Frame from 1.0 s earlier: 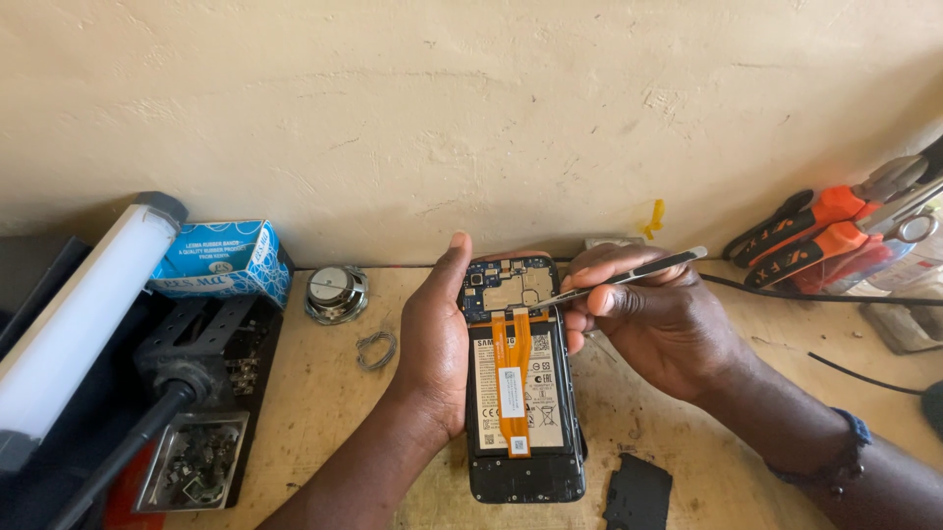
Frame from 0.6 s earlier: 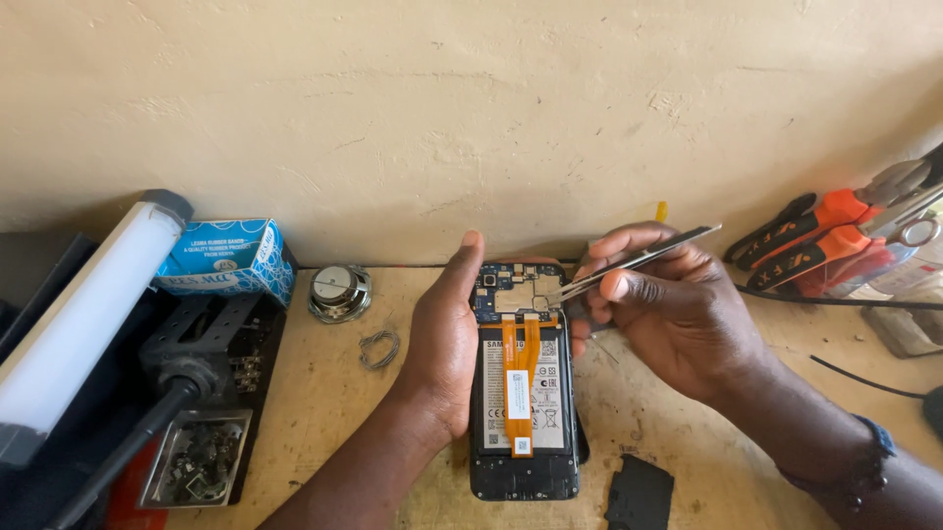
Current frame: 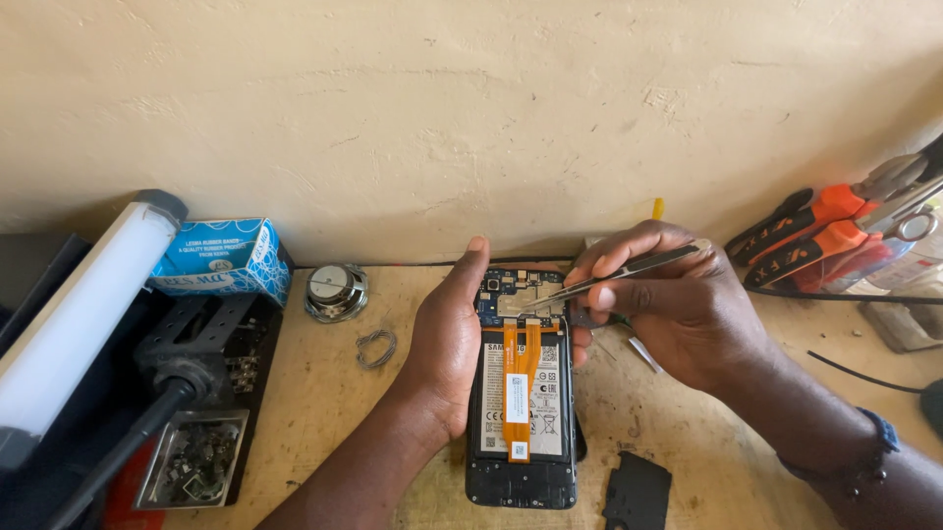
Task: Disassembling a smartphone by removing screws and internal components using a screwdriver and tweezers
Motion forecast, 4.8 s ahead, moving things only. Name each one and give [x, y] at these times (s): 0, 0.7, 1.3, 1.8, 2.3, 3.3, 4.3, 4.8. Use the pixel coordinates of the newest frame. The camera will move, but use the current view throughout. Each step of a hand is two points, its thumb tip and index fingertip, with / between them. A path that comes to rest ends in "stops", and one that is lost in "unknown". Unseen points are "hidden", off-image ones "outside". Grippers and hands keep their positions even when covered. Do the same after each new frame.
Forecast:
opened smartphone with orange flex cable: [522, 386] [521, 388] [520, 392] [520, 390] [519, 385] [501, 350] [478, 325] [472, 284]
metal tweezers: [611, 277] [601, 289] [601, 294] [602, 295] [607, 282] [589, 274] hidden hidden
left hand: [482, 240]/[573, 285] [485, 239]/[575, 288] [488, 239]/[580, 285] [481, 237]/[561, 267] [476, 235]/[561, 273] [427, 219]/[506, 235] [385, 213]/[462, 221] [455, 229]/[533, 226]
right hand: [600, 296]/[604, 276] [593, 306]/[596, 286] [598, 309]/[604, 289] [594, 312]/[601, 292] [595, 298]/[600, 281] [573, 291]/[579, 282] [576, 379]/[537, 336] [572, 316]/[571, 308]

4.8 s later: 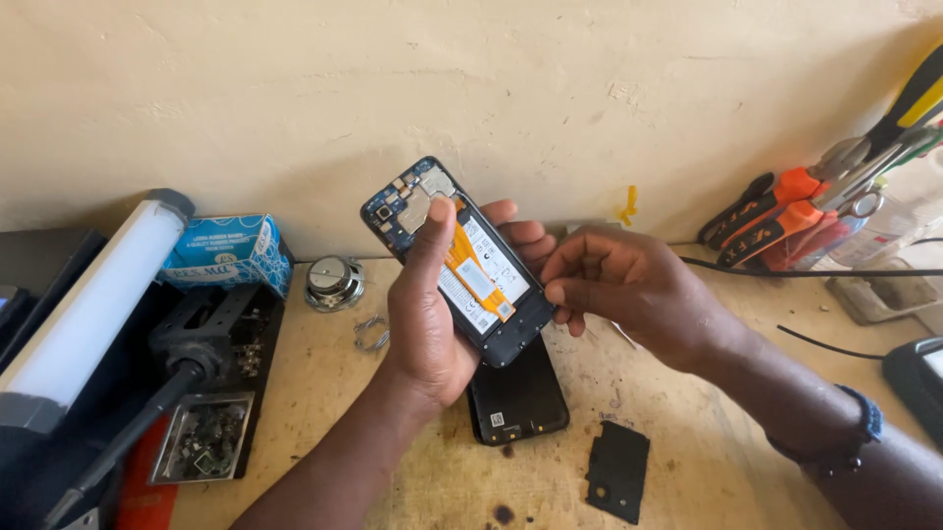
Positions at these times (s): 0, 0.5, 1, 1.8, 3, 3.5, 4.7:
opened smartphone with orange flex cable: [457, 262] [417, 249] [389, 238] [389, 240] [378, 234] [380, 234] [414, 243]
green-handled screwdriver: hidden [614, 298] [587, 269] [558, 279] [555, 278] [553, 287] [543, 309]
black phone back cover: [516, 384] [516, 384] [516, 384] [516, 384] [493, 314] [493, 325] [492, 343]
left hand: [439, 211]/[512, 210] [401, 195]/[456, 213] [373, 186]/[432, 199] [375, 184]/[430, 201] [362, 178]/[419, 194] [364, 180]/[420, 194] [418, 188]/[464, 214]
right hand: [550, 292]/[550, 286] [667, 309]/[637, 301] [588, 303]/[576, 299] [549, 312]/[539, 306] [528, 301]/[554, 335] [521, 311]/[544, 333] [525, 355]/[554, 351]

